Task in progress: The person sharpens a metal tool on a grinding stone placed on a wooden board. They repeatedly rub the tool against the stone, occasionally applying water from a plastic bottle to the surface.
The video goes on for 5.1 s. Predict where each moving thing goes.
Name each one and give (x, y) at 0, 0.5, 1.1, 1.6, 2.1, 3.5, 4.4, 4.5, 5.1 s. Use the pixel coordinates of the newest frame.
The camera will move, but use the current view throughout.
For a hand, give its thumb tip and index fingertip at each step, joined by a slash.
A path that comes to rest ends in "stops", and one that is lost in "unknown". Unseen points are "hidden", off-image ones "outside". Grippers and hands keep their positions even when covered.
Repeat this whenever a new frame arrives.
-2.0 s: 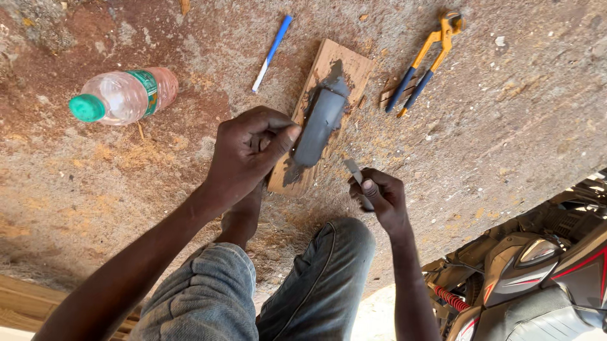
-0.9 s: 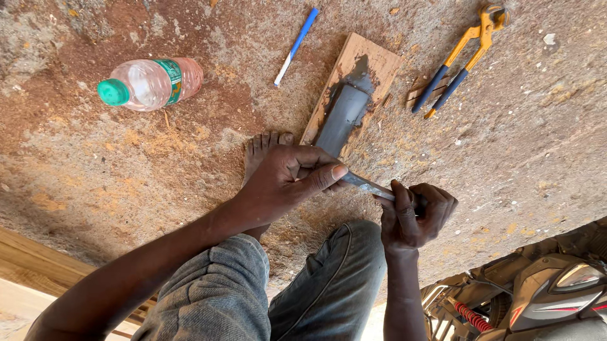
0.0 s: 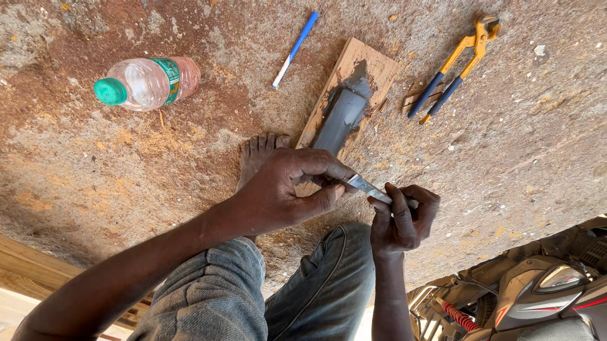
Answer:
metal chisel with dark handle: (384, 197) (380, 188) (361, 179) (366, 187) (367, 181) (386, 183) (377, 151) (383, 144) (381, 136)
clear plastic water bottle with green cap: (151, 82) (151, 82) (151, 82) (151, 82) (151, 82) (151, 82) (207, 74) (258, 95) (293, 185)
left hand: (337, 197)/(353, 183) (305, 180)/(317, 172) (253, 141)/(252, 137) (355, 147)/(340, 69) (345, 134)/(340, 79) (349, 144)/(324, 73) (245, 99)/(215, 50) (264, 129)/(247, 75) (320, 170)/(313, 172)
right hand: (368, 197)/(390, 185) (369, 189)/(387, 180) (374, 171)/(344, 179) (377, 176)/(351, 186) (377, 172)/(351, 182) (399, 178)/(368, 165) (373, 141)/(363, 147) (374, 131)/(367, 145) (376, 132)/(383, 146)

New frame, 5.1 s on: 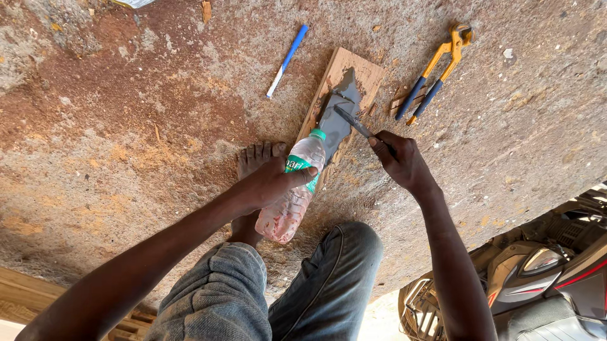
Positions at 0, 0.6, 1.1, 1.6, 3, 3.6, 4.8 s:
metal chisel with dark handle: (372, 138) (372, 136) (374, 136) (375, 138) (393, 146) (372, 167) (389, 152)
clear plastic water bottle with green cap: (292, 189) (302, 196) (302, 195) (210, 103) (213, 118) stops
left hand: (317, 174)/(308, 176) (324, 171)/(326, 182) (317, 169)/(315, 187) (253, 115)/(217, 84) (426, 148)/(441, 62) (410, 171)/(424, 94) (413, 176)/(441, 92)
right hand: (367, 134)/(373, 147) (366, 131)/(372, 139) (366, 129)/(371, 133) (359, 131)/(369, 118) (371, 134)/(373, 133) (352, 146)/(359, 146) (364, 136)/(374, 134)

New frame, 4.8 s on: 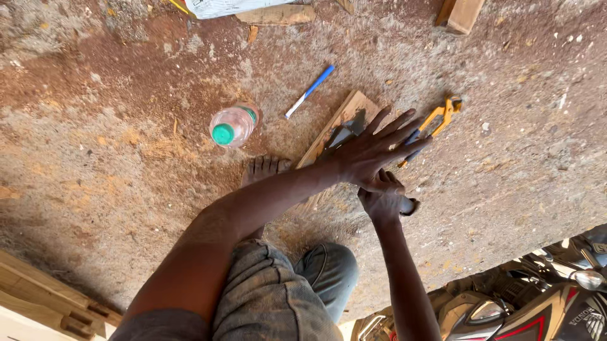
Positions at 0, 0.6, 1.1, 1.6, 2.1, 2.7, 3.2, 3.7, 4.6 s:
metal chisel with dark handle: (379, 188) (360, 201) (351, 208) (349, 206) (351, 204) (376, 186) (384, 178) (390, 175) (355, 191)
left hand: (398, 212)/(431, 147) (386, 220)/(416, 163) (385, 226)/(416, 166) (375, 223)/(406, 170) (379, 231)/(416, 174) (393, 215)/(430, 153) (407, 202)/(436, 138) (358, 189)/(353, 126) (330, 181)/(340, 138)
right hand: (358, 170)/(367, 170) (343, 187)/(349, 175) (333, 190)/(344, 182) (334, 186)/(344, 178) (345, 175)/(353, 177) (360, 167)/(366, 176) (360, 160)/(367, 160) (383, 162)/(382, 180) (346, 187)/(352, 191)

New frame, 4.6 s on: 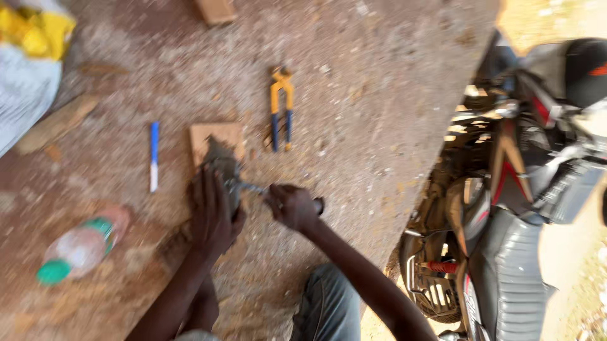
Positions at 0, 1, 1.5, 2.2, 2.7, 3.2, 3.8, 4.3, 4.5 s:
metal chisel with dark handle: (273, 194) (285, 186) (285, 205) (281, 191) (280, 204) (279, 206) (273, 232) (274, 232) (279, 182)
left hand: (246, 204)/(217, 167) (309, 182)/(294, 128) (308, 195)/(296, 139) (303, 201)/(296, 140) (304, 210)/(297, 147) (302, 204)/(294, 142) (303, 226)/(304, 166) (303, 222)/(302, 163) (304, 187)/(292, 124)
right hand: (263, 198)/(272, 196) (259, 183)/(259, 175) (258, 192)/(264, 185) (260, 190)/(267, 186) (262, 196)/(276, 201) (259, 199)/(273, 205) (255, 203)/(263, 211) (255, 217)/(263, 218) (267, 173)/(276, 178)

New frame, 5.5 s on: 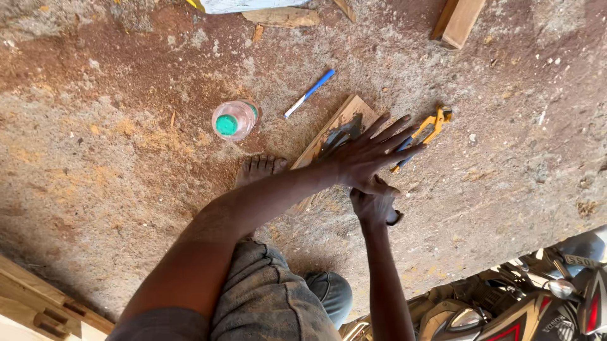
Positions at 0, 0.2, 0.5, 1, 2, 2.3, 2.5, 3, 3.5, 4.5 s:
metal chisel with dark handle: (368, 191) (340, 214) (363, 195) (357, 199) (341, 214) (372, 190) (339, 217) (337, 218) (340, 212) (348, 209)
left hand: (388, 210)/(416, 155) (363, 225)/(393, 178) (383, 211)/(413, 158) (378, 214)/(406, 161) (358, 229)/(392, 177) (390, 210)/(418, 153) (359, 234)/(395, 186) (360, 228)/(391, 183) (364, 225)/(397, 176) (373, 222)/(404, 172)
right hand: (357, 171)/(360, 179) (330, 189)/(334, 187) (350, 175)/(354, 185) (345, 181)/(350, 188) (330, 187)/(339, 189) (357, 172)/(359, 180) (325, 190)/(332, 186) (330, 192)/(333, 195) (329, 191)/(335, 185) (336, 193)/(340, 197)

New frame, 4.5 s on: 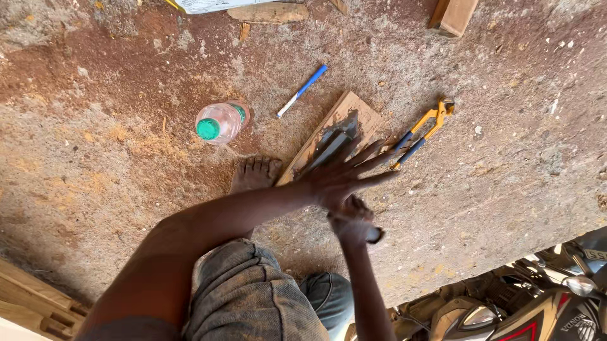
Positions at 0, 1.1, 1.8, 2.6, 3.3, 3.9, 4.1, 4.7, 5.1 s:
metal chisel with dark handle: (348, 208) (315, 235) (321, 225) (327, 215) (326, 214) (326, 215) (327, 215) (353, 194) (369, 188)
left hand: (374, 221)/(405, 169) (339, 202)/(342, 195) (322, 169)/(340, 184) (328, 181)/(340, 184) (327, 181)/(338, 183) (328, 179)/(338, 183) (322, 165)/(333, 174) (348, 153)/(350, 134) (395, 202)/(418, 149)
right hand: (336, 192)/(340, 196) (333, 219)/(315, 242) (329, 218)/(312, 236) (328, 217)/(313, 225) (328, 217)/(314, 225) (325, 219)/(311, 227) (334, 218)/(315, 227) (346, 165)/(345, 192) (349, 178)/(355, 174)

